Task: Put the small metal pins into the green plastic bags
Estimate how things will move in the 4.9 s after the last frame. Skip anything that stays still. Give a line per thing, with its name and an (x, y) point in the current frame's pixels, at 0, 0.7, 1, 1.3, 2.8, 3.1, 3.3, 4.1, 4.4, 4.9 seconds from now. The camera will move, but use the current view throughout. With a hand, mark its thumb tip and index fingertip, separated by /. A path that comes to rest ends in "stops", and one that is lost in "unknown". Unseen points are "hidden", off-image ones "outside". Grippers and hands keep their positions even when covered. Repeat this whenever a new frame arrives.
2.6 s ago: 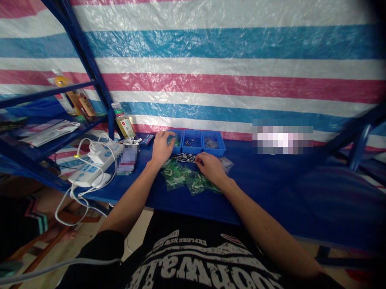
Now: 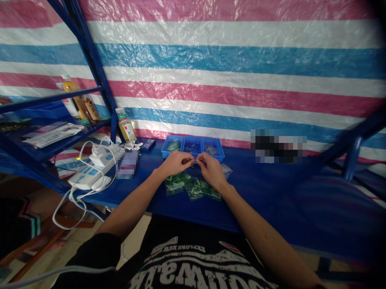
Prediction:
left hand: (193, 162)/(193, 164) (192, 156)/(192, 157) (192, 151)/(193, 146) (192, 157)/(195, 155) (194, 162)/(195, 162) stops
right hand: (199, 162)/(196, 161) (204, 157)/(200, 159) (199, 163)/(197, 165) (194, 168)/(194, 169) (197, 160)/(195, 162) stops

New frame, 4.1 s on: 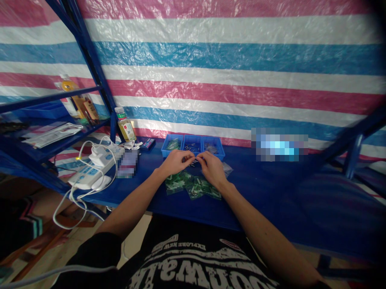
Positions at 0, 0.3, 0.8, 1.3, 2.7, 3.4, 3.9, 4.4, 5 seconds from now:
right hand: (198, 158)/(196, 161) (199, 159)/(196, 159) (199, 159)/(197, 159) (200, 158)/(197, 159) (203, 155)/(201, 158) (196, 167)/(196, 168) (198, 164)/(197, 166) (201, 157)/(200, 159) (198, 160)/(197, 161)

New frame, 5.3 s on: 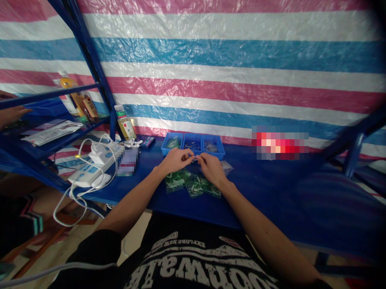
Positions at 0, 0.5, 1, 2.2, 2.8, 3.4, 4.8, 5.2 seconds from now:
small green plastic bag: hidden hidden hidden (191, 179) (190, 167) (197, 154) stops
left hand: (194, 158)/(193, 159) (194, 159)/(193, 160) (194, 159)/(194, 160) (190, 151)/(194, 149) (193, 154)/(196, 152) (195, 156)/(197, 152) (193, 151)/(193, 150) (194, 152)/(193, 148)
right hand: (198, 157)/(199, 165) (198, 158)/(196, 159) (198, 157)/(198, 162) (186, 177)/(191, 174) (194, 163)/(194, 166) (203, 150)/(204, 154) (201, 154)/(201, 150) (200, 152)/(204, 148)

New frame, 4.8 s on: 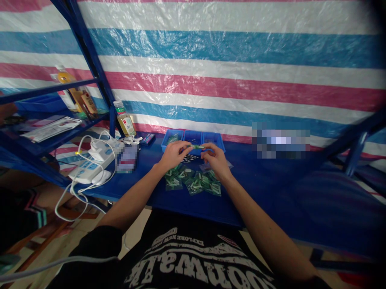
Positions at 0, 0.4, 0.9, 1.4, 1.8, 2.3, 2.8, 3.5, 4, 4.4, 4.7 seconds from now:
small green plastic bag: (197, 148) (196, 150) (197, 149) (195, 151) (196, 151) (195, 149) (173, 142) stops
left hand: (193, 149)/(193, 147) (194, 150)/(193, 146) (192, 150)/(195, 146) (193, 150)/(192, 147) (191, 150)/(196, 147) (193, 149)/(190, 150) (177, 141)/(176, 139) (182, 146)/(180, 142) (187, 150)/(190, 150) (190, 156)/(192, 156) (189, 157)/(190, 159)
right hand: (201, 152)/(201, 148) (200, 150)/(204, 146) (203, 149)/(202, 145) (200, 149)/(202, 150) (202, 149)/(200, 148) (200, 150)/(203, 156) (195, 157)/(194, 159) (191, 164)/(189, 162) (192, 165)/(188, 164) (193, 163)/(191, 165) (194, 163)/(193, 163)

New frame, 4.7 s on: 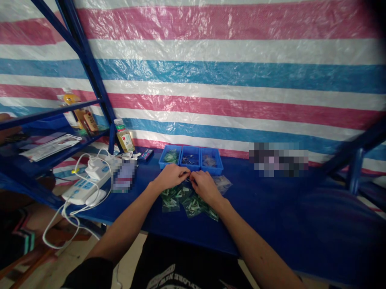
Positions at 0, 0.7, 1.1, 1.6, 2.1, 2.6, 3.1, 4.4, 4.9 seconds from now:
right hand: (194, 181)/(192, 182) (198, 183)/(194, 183) (202, 175)/(198, 176) (197, 178)/(194, 172) (199, 175)/(195, 171) (197, 174)/(193, 170) (198, 175)/(194, 173) stops

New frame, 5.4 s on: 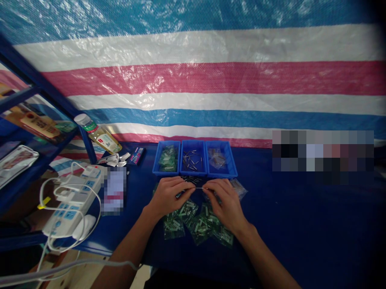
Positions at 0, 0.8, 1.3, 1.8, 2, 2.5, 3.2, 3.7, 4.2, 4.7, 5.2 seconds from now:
left hand: (193, 191)/(195, 189) (195, 192)/(197, 190) (193, 191)/(196, 188) (182, 171)/(180, 165) (184, 174)/(182, 166) (191, 183)/(194, 174) (190, 182)/(193, 174) (191, 187)/(196, 182) (195, 193)/(197, 191) (193, 191)/(198, 191) (194, 190)/(197, 188)
right hand: (206, 190)/(202, 190) (204, 191)/(200, 192) (206, 189)/(204, 193) (203, 188)/(201, 189) (200, 187)/(199, 187) (199, 186)/(199, 187) (199, 186)/(198, 187) (205, 187)/(201, 189) (201, 190)/(198, 194) (198, 191)/(192, 188) (200, 190)/(195, 188)

